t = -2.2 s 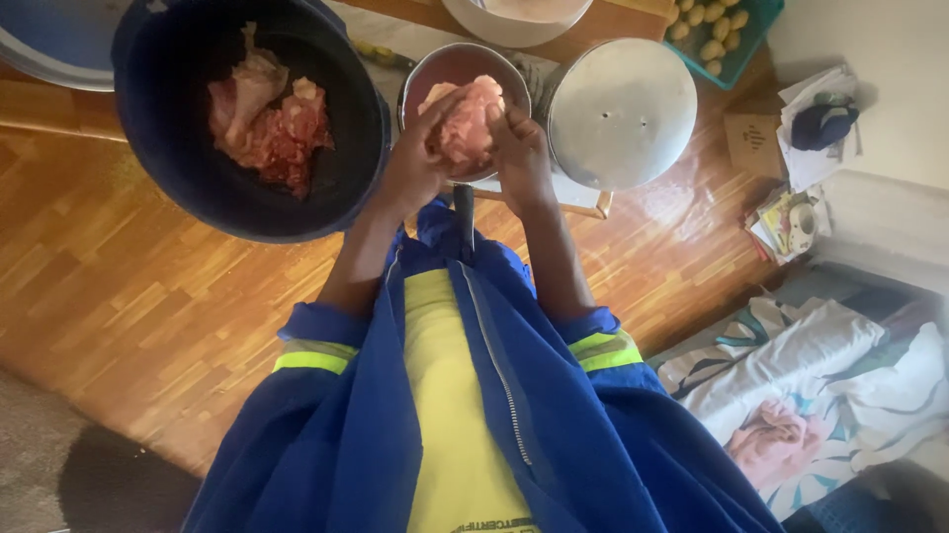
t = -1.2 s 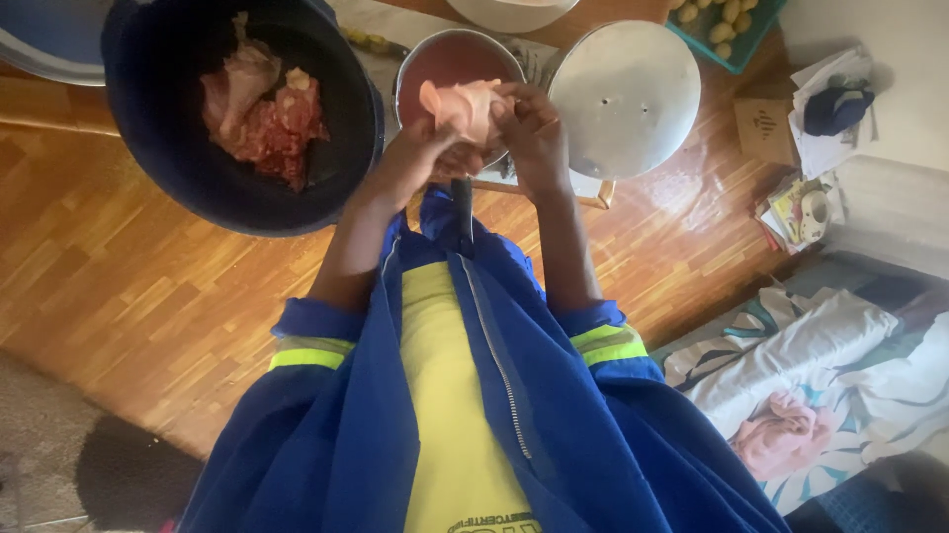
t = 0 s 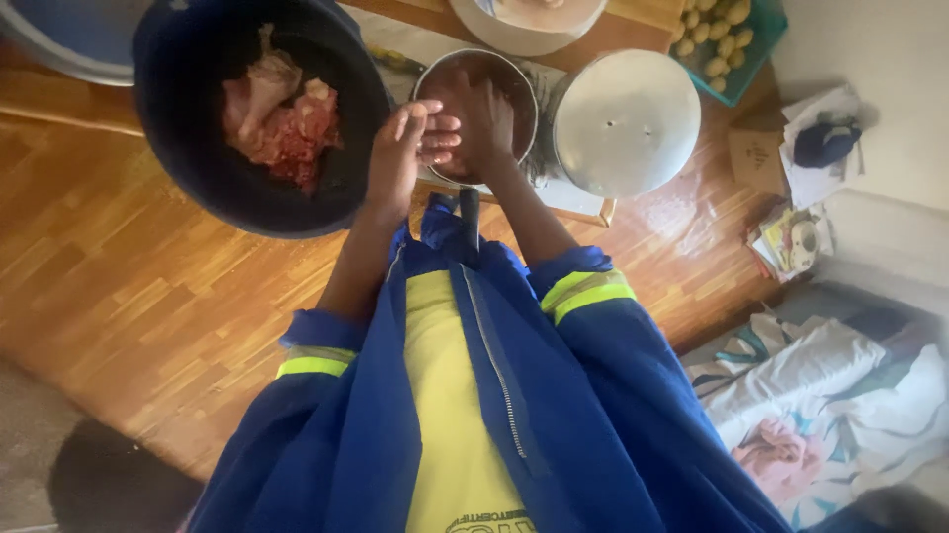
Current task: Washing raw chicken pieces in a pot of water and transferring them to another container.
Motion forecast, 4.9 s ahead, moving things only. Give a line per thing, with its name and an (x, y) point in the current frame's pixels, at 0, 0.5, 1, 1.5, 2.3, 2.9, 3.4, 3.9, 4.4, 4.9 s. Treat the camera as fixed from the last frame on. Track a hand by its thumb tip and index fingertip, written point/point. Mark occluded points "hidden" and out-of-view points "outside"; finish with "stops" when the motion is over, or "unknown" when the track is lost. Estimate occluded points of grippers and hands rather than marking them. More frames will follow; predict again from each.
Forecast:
plump raw chicken thigh: (469, 121) (480, 129) (520, 126) (530, 114) (346, 103) (342, 130) stops
raw chicken wing: hidden hidden hidden hidden (521, 131) (487, 122) (467, 116) (469, 119) (461, 117) (480, 108)
left hand: (416, 107)/(439, 106) (449, 111)/(450, 89) (510, 155)/(535, 85) (512, 124)/(532, 80) (366, 120)/(337, 84) (366, 133)/(350, 113) (378, 129)/(370, 109) (385, 118)/(392, 110) (389, 117)/(402, 112) (396, 119)/(409, 111)
right hand: (455, 128)/(462, 72) (509, 137)/(501, 117) (546, 127)/(530, 101) (547, 121)/(533, 108) (526, 143)/(531, 98) (475, 148)/(483, 115) (468, 130)/(477, 92) (469, 114)/(479, 90) (459, 134)/(464, 103) (497, 121)/(500, 101)

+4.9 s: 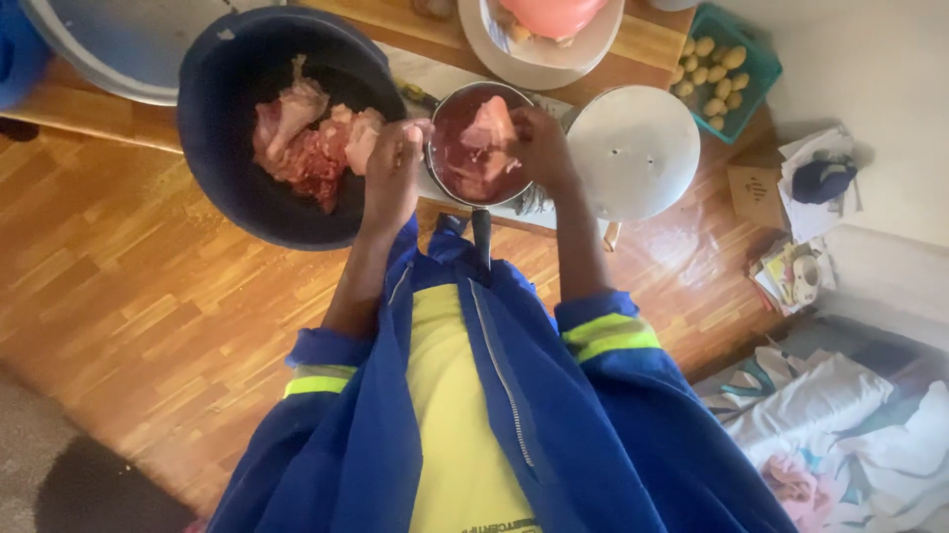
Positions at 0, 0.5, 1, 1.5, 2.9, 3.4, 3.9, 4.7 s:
raw chicken wing: (491, 127) (509, 130) (512, 129) (512, 129) (500, 142) stops
left hand: (415, 132)/(427, 126) (488, 148)/(487, 106) (476, 118)/(485, 110) (496, 135)/(494, 97) (497, 124)/(497, 111) stops
right hand: (507, 140)/(510, 122) (521, 154)/(516, 127) (525, 158)/(524, 112) (527, 130)/(533, 103) (520, 139)/(515, 120) (509, 158)/(513, 121) (526, 140)/(513, 113) (517, 153)/(512, 117)

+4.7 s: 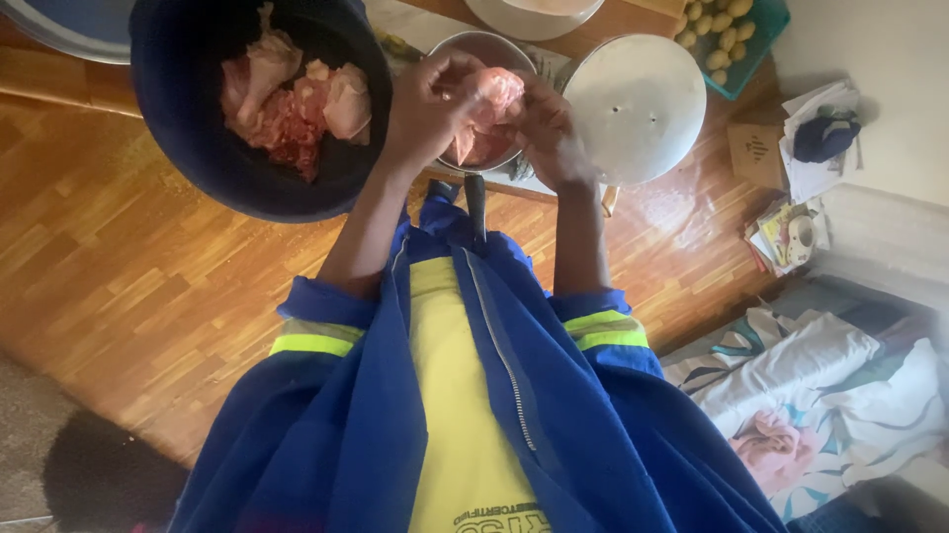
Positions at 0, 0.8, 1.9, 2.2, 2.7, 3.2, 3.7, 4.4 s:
raw chicken wing: (491, 102) (482, 109) (463, 107) (473, 93) (494, 104) (426, 97) (310, 46) (310, 46)
small bony raw chicken piece: (467, 148) (467, 148) (467, 148) (467, 148) (467, 148) (467, 148) (459, 135) (466, 98)
left hand: (487, 82)/(484, 76) (452, 86)/(455, 63) (413, 55)/(427, 45) (445, 116)/(454, 41) (485, 124)/(491, 74) (440, 112)/(435, 83) (314, 100)/(274, 69) (387, 101)/(390, 84)
right hand: (506, 116)/(499, 76) (499, 107)/(501, 86) (475, 116)/(487, 100) (491, 92)/(495, 82) (492, 112)/(490, 79) (521, 95)/(522, 81) (446, 136)/(465, 103) (490, 106)/(491, 91)

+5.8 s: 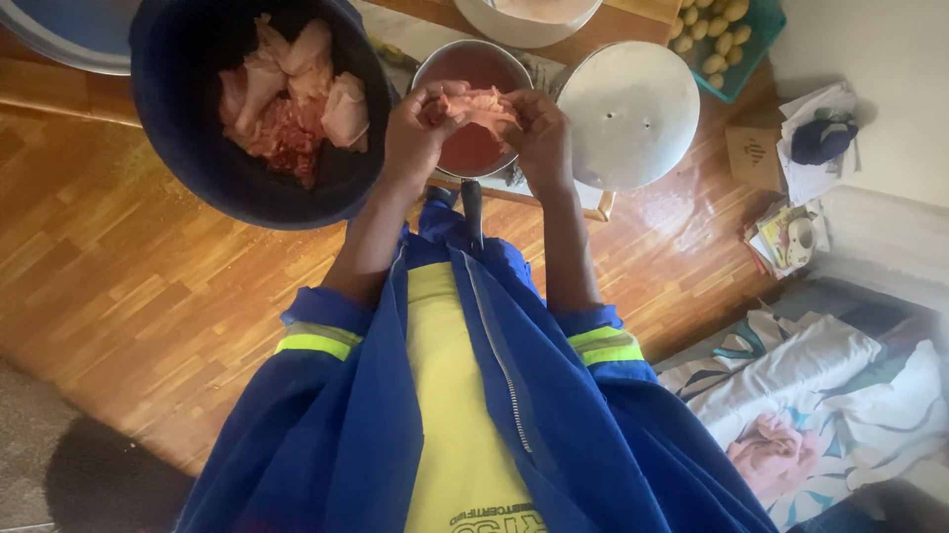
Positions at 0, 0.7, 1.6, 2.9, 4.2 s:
small bony raw chicken piece: (474, 110) (465, 106) (465, 147) (408, 109) (318, 121)
left hand: (468, 116)/(461, 90) (411, 76)/(427, 63) (414, 83)/(445, 87) (414, 103)/(399, 87) (366, 133)/(360, 118)
right hand: (501, 123)/(504, 98) (470, 123)/(470, 98) (467, 143)/(469, 128) (490, 152)/(480, 127) (520, 154)/(529, 120)

